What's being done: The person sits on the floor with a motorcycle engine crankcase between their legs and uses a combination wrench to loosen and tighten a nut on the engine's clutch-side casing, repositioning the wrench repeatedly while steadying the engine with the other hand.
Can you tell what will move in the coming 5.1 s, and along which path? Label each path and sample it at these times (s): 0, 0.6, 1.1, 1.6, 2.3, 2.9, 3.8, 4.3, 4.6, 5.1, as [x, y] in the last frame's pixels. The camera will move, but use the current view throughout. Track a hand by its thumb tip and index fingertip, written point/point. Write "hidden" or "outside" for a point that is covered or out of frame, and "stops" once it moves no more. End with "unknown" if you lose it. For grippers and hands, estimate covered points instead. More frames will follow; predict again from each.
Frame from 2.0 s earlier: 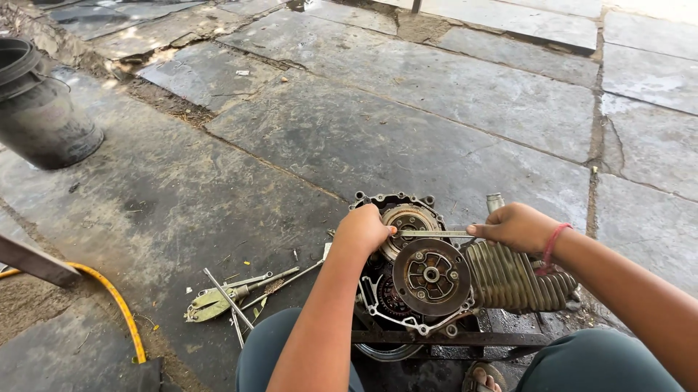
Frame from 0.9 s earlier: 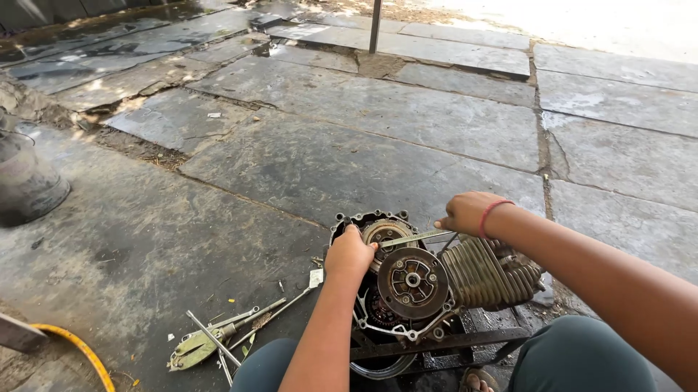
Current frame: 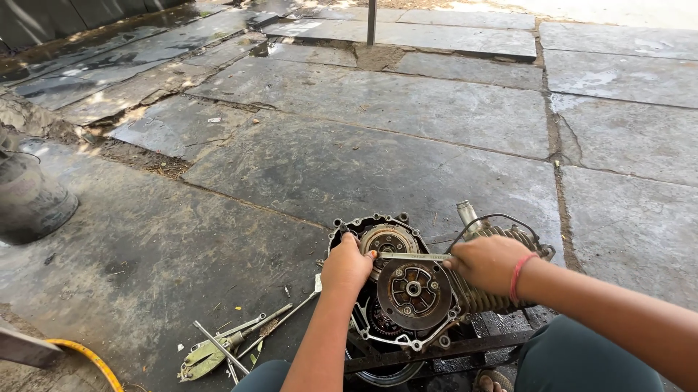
steel ring wrench: [416, 257] [410, 294] [365, 314] [357, 272] [326, 296] [323, 293] [310, 274] [305, 272] [303, 278] [311, 274]
left hand: [374, 252]/[356, 247] [374, 249]/[358, 246] [367, 257]/[358, 269] [362, 262]/[355, 280] [359, 262]/[353, 271] [367, 258]/[352, 266] [362, 261]/[346, 260] [361, 262]/[347, 257] [361, 267]/[346, 263] [357, 265]/[346, 263]
right hand: [445, 261]/[465, 263] [430, 320]/[425, 335] [355, 350]/[348, 351] [320, 343]/[310, 341] [364, 217]/[357, 212] [363, 224]/[356, 217] [366, 227]/[355, 222] [364, 226]/[361, 223] [361, 231]/[364, 235] [362, 230]/[368, 236]

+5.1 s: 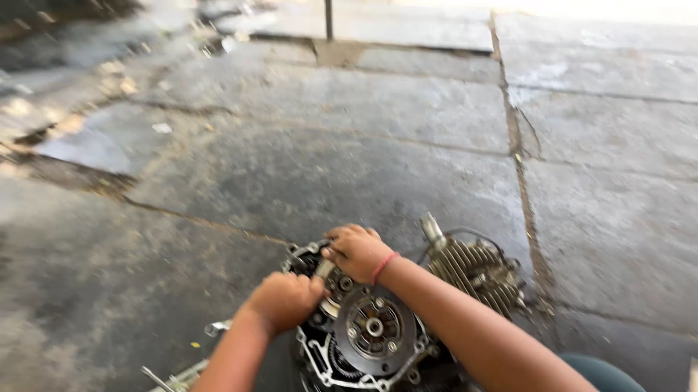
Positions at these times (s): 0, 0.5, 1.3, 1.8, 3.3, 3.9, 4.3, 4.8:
steel ring wrench: [267, 307] [273, 303] [243, 241] [312, 242] [402, 251] [400, 261] [401, 269] [406, 267]
left hand: [320, 292]/[307, 290] [276, 298]/[265, 288] [250, 246]/[246, 271] [322, 242]/[327, 240] [337, 296]/[325, 281] [330, 299]/[316, 272] [335, 297]/[317, 271] [337, 296]/[319, 271]
right hand: [324, 253]/[331, 257] [325, 258]/[331, 263] [329, 259]/[333, 257] [349, 296]/[343, 293] [418, 257]/[401, 241] [423, 269]/[393, 252] [422, 276]/[393, 263] [437, 279]/[404, 263]

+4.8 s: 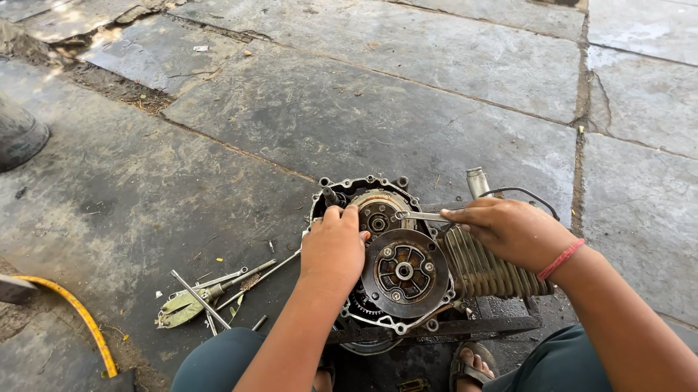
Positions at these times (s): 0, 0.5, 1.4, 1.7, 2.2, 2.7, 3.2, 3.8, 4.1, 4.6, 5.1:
steel ring wrench: [442, 217] [436, 232] [434, 190] [431, 197] [440, 222] [438, 195] [437, 197] [438, 210] [438, 218] [450, 234] [448, 244]
left hand: [367, 234]/[351, 209] [367, 230]/[352, 211] [365, 217]/[355, 216] [361, 211]/[355, 219] [368, 218]/[359, 221] [366, 220]/[357, 221] [358, 247]/[360, 198] [361, 251]/[361, 197] [358, 243]/[365, 197] [387, 204]/[391, 196] [388, 194]/[389, 193]
right hand: [472, 233]/[440, 212] [461, 253]/[431, 224] [446, 191]/[449, 194] [444, 195]/[441, 191] [458, 230]/[460, 234] [446, 194]/[461, 200] [443, 195]/[462, 201] [450, 210]/[472, 220] [454, 225]/[472, 234] [477, 246]/[475, 249] [492, 259]/[482, 256]

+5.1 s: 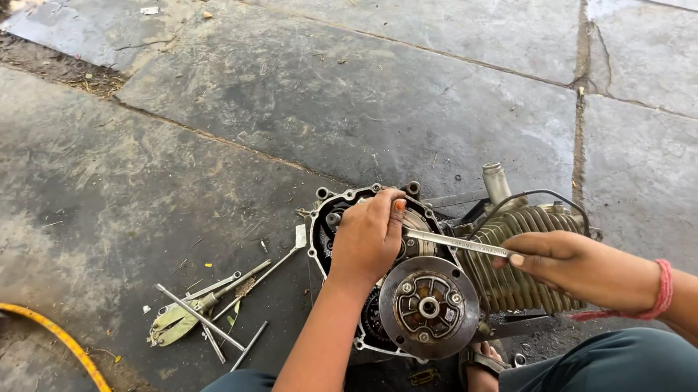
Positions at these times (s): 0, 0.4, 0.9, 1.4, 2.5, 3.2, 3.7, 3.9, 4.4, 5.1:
steel ring wrench: [464, 244] [465, 256] [403, 328] [353, 386] hidden [560, 248] [442, 213] [435, 206] [436, 199] [476, 161]
left hand: [401, 200]/[399, 196] [396, 204]/[398, 200] [397, 195]/[392, 181] unknown
right hand: [516, 261]/[500, 255] [506, 273]/[497, 270] outside/[385, 371] [352, 384]/[351, 376] [261, 314]/[254, 306] [560, 274]/[516, 275] [441, 212]/[448, 209] [437, 207]/[441, 204] [459, 215]/[454, 222] [480, 145]/[471, 159]

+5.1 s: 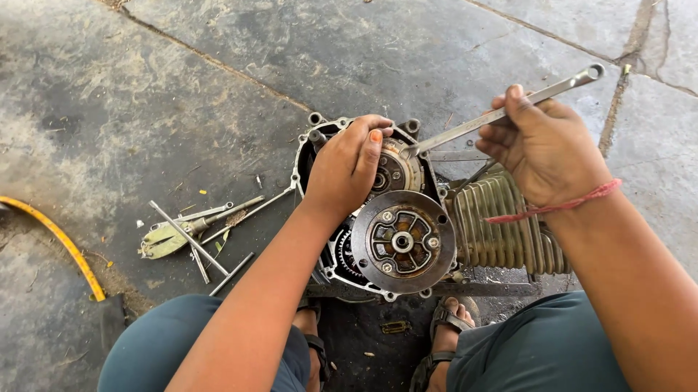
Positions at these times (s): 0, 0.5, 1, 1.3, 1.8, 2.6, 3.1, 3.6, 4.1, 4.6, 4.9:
steel ring wrench: [502, 111] [467, 112] [467, 114] [470, 124] [475, 143] [488, 155] [487, 132] [446, 137] [449, 126] [461, 191] [415, 252]
left hand: [375, 132]/[385, 124] [374, 132]/[390, 130] [380, 148]/[391, 127] [382, 154]/[396, 126] [384, 142]/[392, 135] [394, 147]/[390, 141] [372, 143]/[384, 122] [359, 137]/[384, 122] [351, 141]/[377, 126] stops
right hand: [510, 91]/[496, 109] [477, 88]/[470, 102] [478, 93]/[471, 106] [484, 105]/[472, 116] [567, 105]/[525, 143] [556, 131]/[528, 151] [560, 102]/[527, 115] [498, 98]/[470, 112] [499, 88]/[476, 101] [524, 191]/[514, 189] [454, 335]/[442, 284]

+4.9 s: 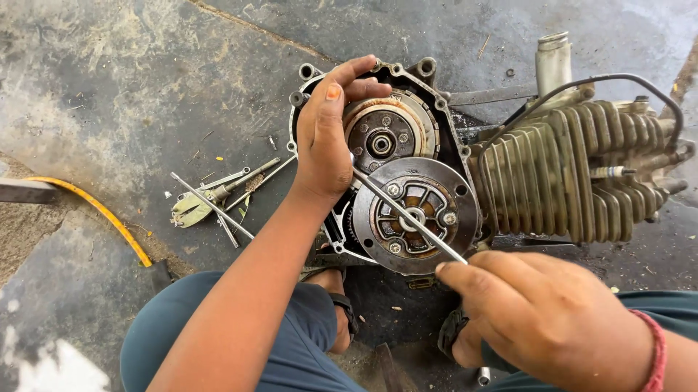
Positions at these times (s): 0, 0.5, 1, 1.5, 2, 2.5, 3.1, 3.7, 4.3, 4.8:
steel ring wrench: [420, 228] [466, 132] [443, 129] [445, 141] [437, 144] [462, 126] [473, 120] [489, 107] [518, 144] [482, 120]
left hand: [330, 88]/[369, 63] [328, 77]/[367, 57] [328, 80]/[366, 55] [324, 83]/[366, 53] [342, 82]/[373, 53] [353, 89]/[372, 52] [338, 83]/[358, 50] [342, 89]/[359, 52] [342, 89]/[356, 58] [323, 89]/[351, 40]
right hand: [467, 326]/[452, 267] [529, 139]/[516, 130] [471, 133]/[502, 143] [470, 143]/[507, 145] [458, 146]/[504, 146] [495, 123]/[517, 127] [497, 98]/[534, 88] [511, 82]/[557, 51] [554, 143]/[606, 124] [509, 105]/[552, 99]

